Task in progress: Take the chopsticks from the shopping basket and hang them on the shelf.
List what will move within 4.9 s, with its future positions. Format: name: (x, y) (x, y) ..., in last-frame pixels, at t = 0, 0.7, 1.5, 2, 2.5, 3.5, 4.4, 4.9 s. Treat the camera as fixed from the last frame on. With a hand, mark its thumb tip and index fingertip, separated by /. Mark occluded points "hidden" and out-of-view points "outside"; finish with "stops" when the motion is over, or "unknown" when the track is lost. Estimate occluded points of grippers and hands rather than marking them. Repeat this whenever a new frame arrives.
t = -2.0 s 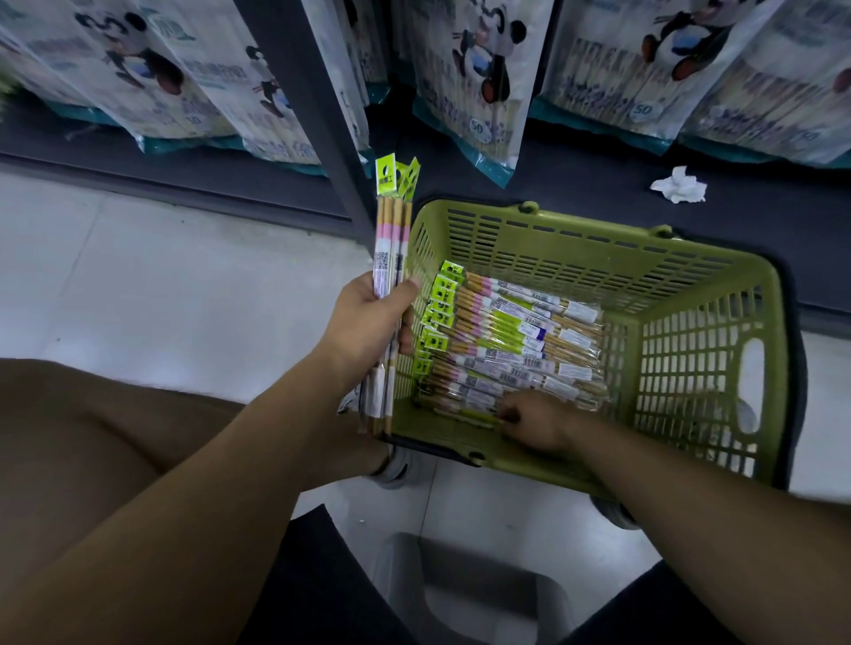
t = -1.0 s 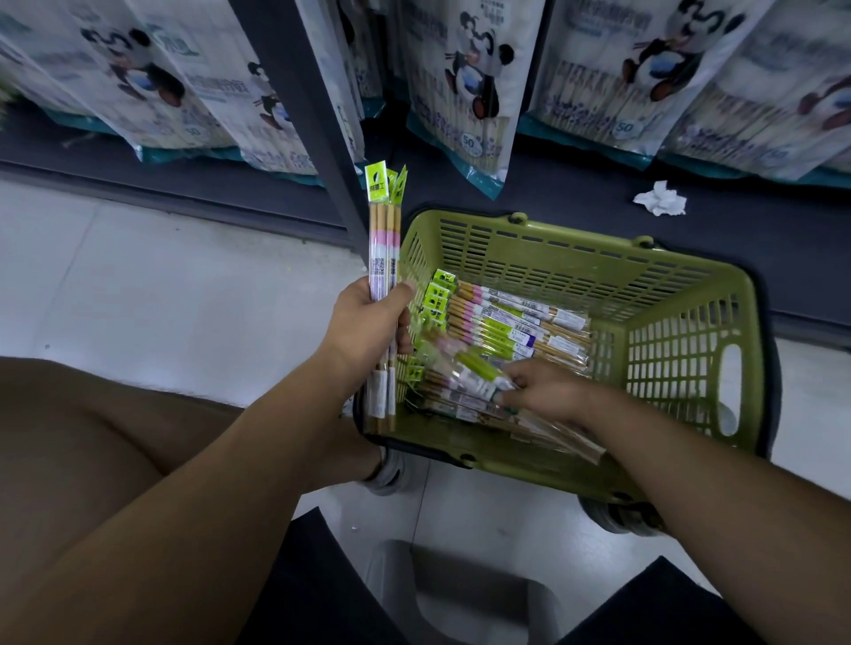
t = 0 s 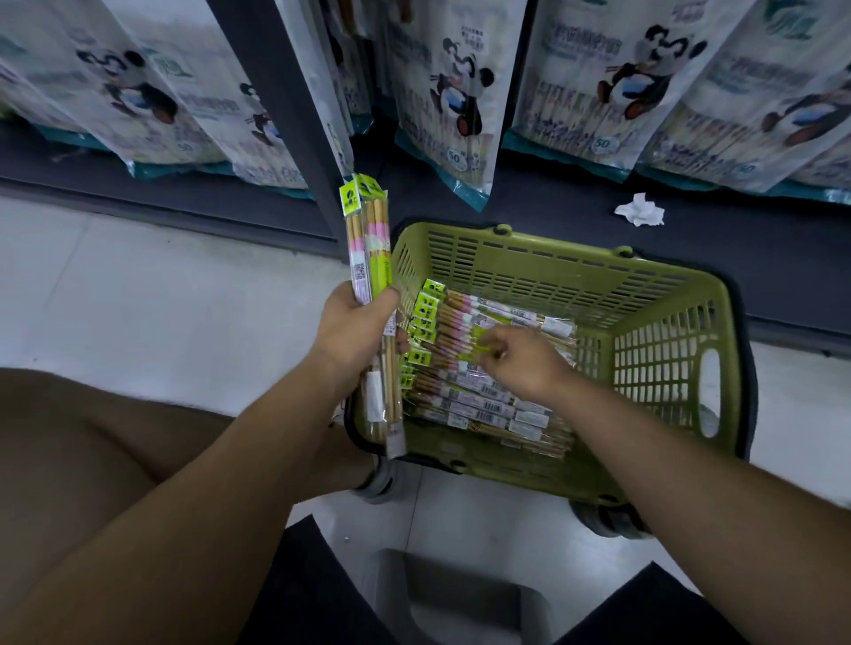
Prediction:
bunch of green-tagged chopstick packs: (376, 317) (377, 315) (395, 317) (499, 266) (591, 51) hidden hidden hidden
pair of green-tagged chopstick packs: (495, 354) (492, 363) (489, 325) (528, 259) hidden hidden hidden hidden
left hand: (397, 291)/(390, 296) (397, 292)/(391, 301) (415, 294)/(410, 298) (519, 225)/(525, 226) outside unknown
right hand: (475, 353)/(474, 343) (487, 394)/(491, 363) (480, 347)/(499, 353) (513, 255)/(525, 254) outside unknown

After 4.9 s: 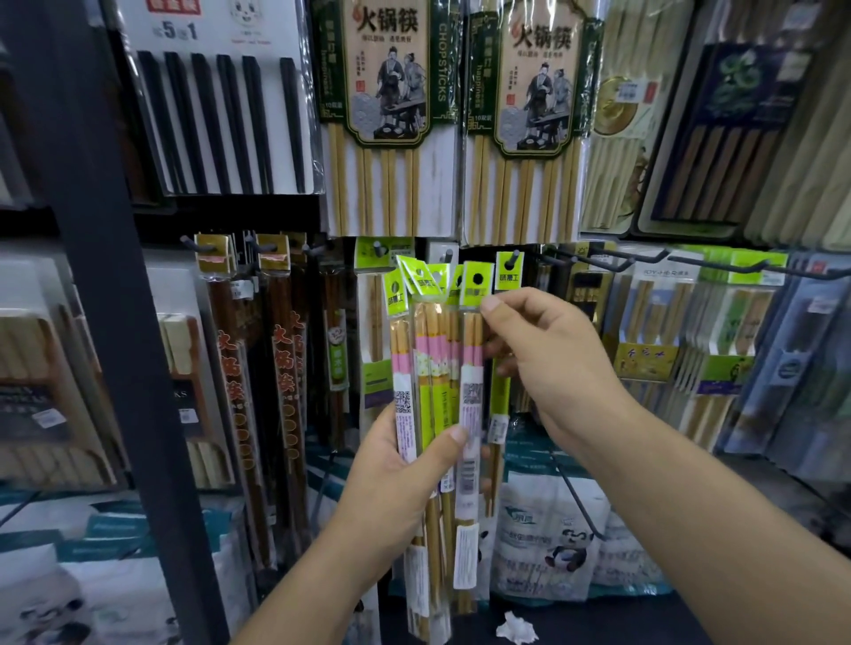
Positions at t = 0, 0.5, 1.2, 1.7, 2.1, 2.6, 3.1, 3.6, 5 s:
bunch of green-tagged chopstick packs: (428, 439) (414, 439) (418, 441) (409, 438) stops
green-tagged chopstick pack: (469, 426) (510, 392) (488, 390) (488, 390) hidden hidden hidden hidden hidden
green-tagged chopstick pack: hidden hidden (454, 428) (469, 392) (497, 379) (491, 393) (488, 377) stops
green-tagged chopstick pack: hidden hidden hidden hidden hidden hidden (424, 417) (456, 410) (452, 404)
left hand: (466, 424)/(458, 401) (438, 421)/(435, 405) (467, 432)/(452, 400) (446, 413)/(438, 400) (433, 424)/(433, 421) (433, 427)/(435, 420) (434, 429)/(427, 410) (461, 442)/(450, 415) (451, 428)/(446, 415)
right hand: (487, 302)/(477, 317) (524, 269)/(515, 293) (460, 329)/(453, 327) (488, 304)/(481, 329) (520, 271)/(506, 302) (523, 276)/(516, 316) (518, 290)/(507, 325) (467, 300)/(460, 322) (477, 316)/(467, 335)

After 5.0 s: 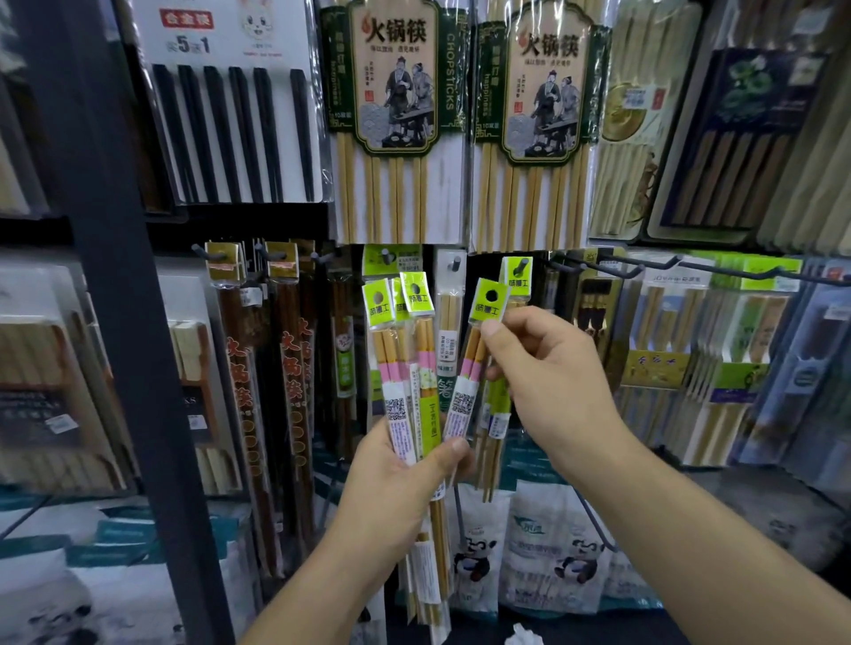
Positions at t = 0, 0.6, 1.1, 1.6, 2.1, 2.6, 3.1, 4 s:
bunch of green-tagged chopstick packs: (416, 446) (413, 449) (410, 448) (418, 448) (406, 452) (407, 451) (399, 440) (374, 453)
green-tagged chopstick pack: (460, 412) (518, 401) (509, 378) (504, 395) hidden hidden hidden hidden
green-tagged chopstick pack: hidden hidden (433, 428) (460, 426) (507, 407) (505, 377) (501, 391) (501, 391)
white-labelled chopstick pack: hidden hidden hidden hidden (419, 475) (424, 478) (424, 474) (436, 402)
left hand: (460, 436)/(454, 423) (449, 420)/(452, 431) (439, 425)/(442, 420) (458, 424)/(460, 414) (434, 421)/(446, 426) (439, 425)/(448, 425) (447, 427)/(446, 411) (403, 413)/(411, 428)
right hand: (486, 323)/(476, 343) (529, 273)/(514, 305) (529, 297)/(535, 319) (487, 313)/(476, 334) (532, 289)/(516, 312) (532, 292)/(529, 317) (441, 345)/(437, 367) (473, 266)/(466, 300)

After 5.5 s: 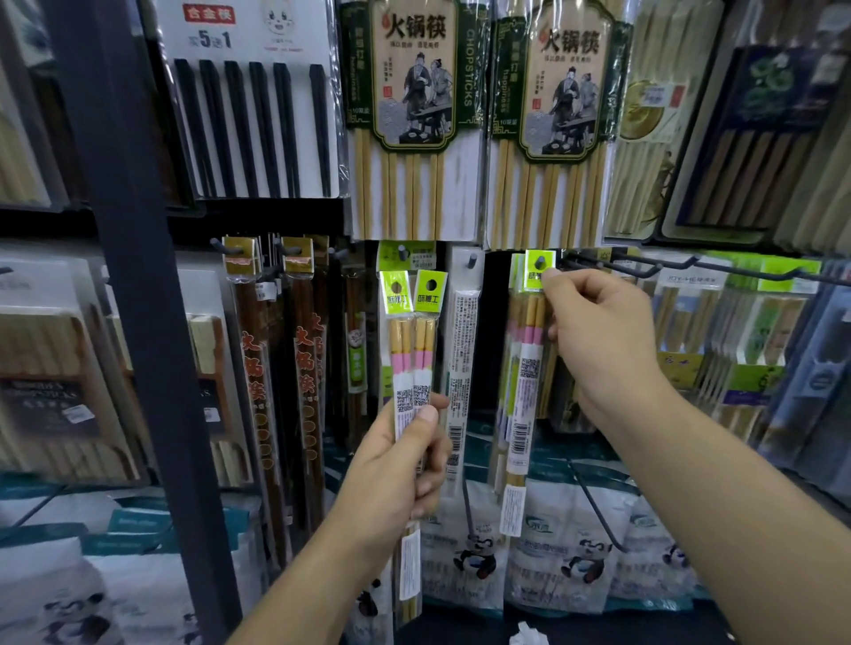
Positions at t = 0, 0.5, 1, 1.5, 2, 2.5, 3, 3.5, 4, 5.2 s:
bunch of green-tagged chopstick packs: (411, 439) (426, 442) (437, 454) (432, 452) (454, 448) (527, 394) (529, 397) (514, 373) (511, 373) (491, 356)
green-tagged chopstick pack: (524, 395) (517, 376) hidden hidden hidden hidden hidden hidden hidden hidden
green-tagged chopstick pack: (423, 412) (440, 416) (513, 411) (528, 402) (518, 381) hidden hidden hidden hidden hidden
left hand: (437, 408)/(455, 405) (449, 410)/(470, 412) (466, 428)/(492, 432) (452, 411)/(459, 436) (475, 425)/(495, 437) (535, 400)/(554, 401) (542, 405)/(538, 397) (528, 372)/(514, 357) (519, 310)/(507, 298) outside
right hand: (547, 267)/(536, 297) (532, 302)/(527, 326) (544, 279)/(529, 304) (549, 276)/(535, 307) (542, 313)/(529, 325) (561, 262)/(554, 288) (551, 262)/(545, 291) (546, 305)/(544, 320) (514, 348)/(523, 301) outside

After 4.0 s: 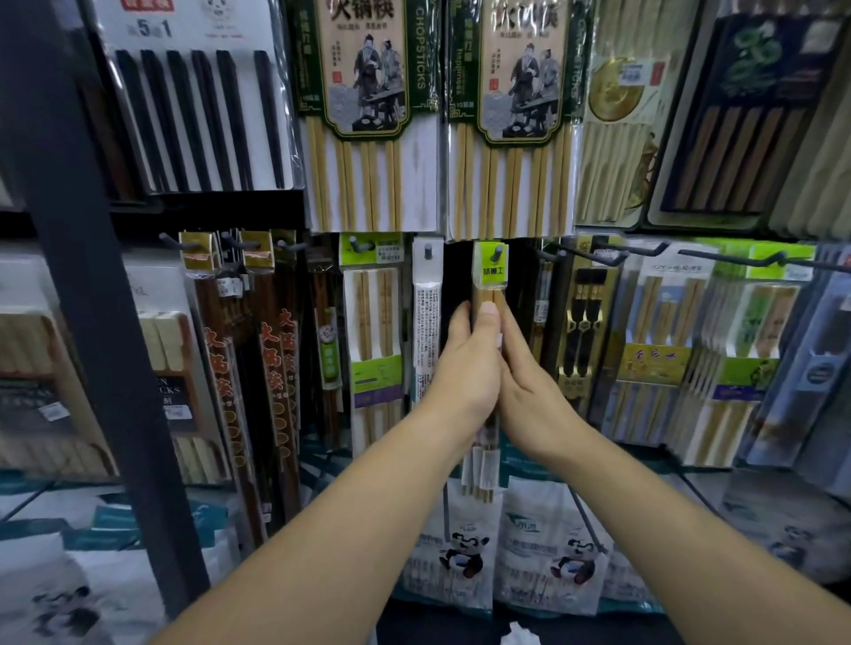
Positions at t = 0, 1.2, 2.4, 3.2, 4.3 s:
bunch of green-tagged chopstick packs: (485, 368) (469, 351) hidden hidden hidden
left hand: (485, 303)/(478, 291) outside outside outside outside
right hand: (481, 342)/(494, 294) outside outside outside outside

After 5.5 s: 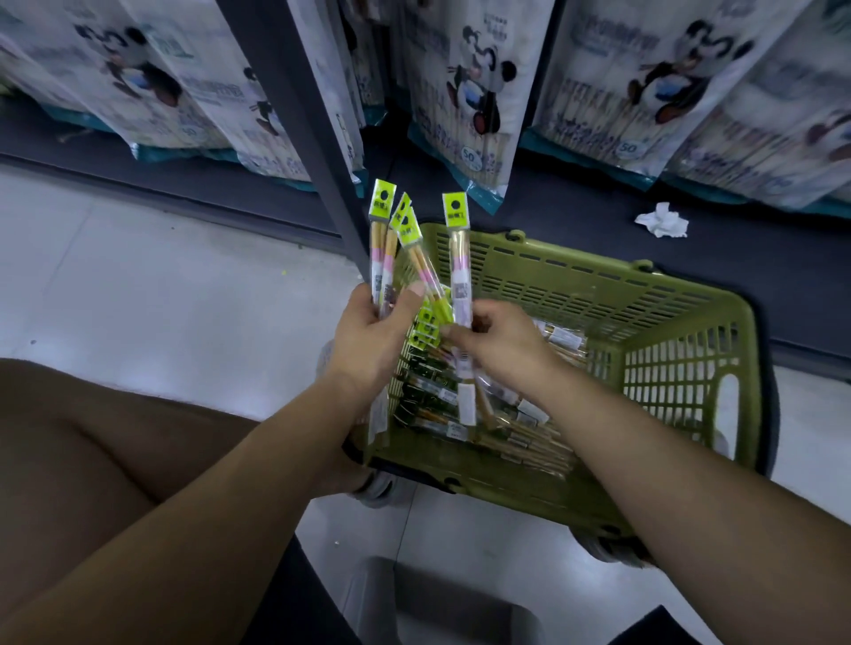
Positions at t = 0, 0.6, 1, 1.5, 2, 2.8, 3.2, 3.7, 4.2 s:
bunch of green-tagged chopstick packs: (382, 313) (382, 325) (378, 319) (382, 320) (391, 315) (370, 324) (374, 322) (383, 325) (457, 294)
pair of green-tagged chopstick packs: (456, 319) (394, 341) hidden hidden hidden hidden hidden hidden hidden
pair of green-tagged chopstick packs: hidden hidden (493, 362) (496, 361) (398, 322) hidden hidden hidden hidden
pair of green-tagged chopstick packs: hidden hidden hidden hidden hidden (491, 376) (487, 376) (495, 350) (505, 303)
left hand: (417, 281)/(403, 298) (390, 276)/(386, 299) (394, 276)/(390, 296) (401, 280)/(399, 299) (415, 267)/(413, 281) (395, 279)/(381, 301) (400, 279)/(388, 300) (413, 282)/(406, 294) (486, 243)/(485, 234)
right hand: (439, 328)/(449, 336) (471, 344)/(472, 339) (490, 383)/(499, 342) (497, 369)/(499, 359) (401, 329)/(420, 339) (482, 385)/(492, 367) (491, 383)/(492, 367) (488, 353)/(493, 353) (467, 268)/(468, 275)

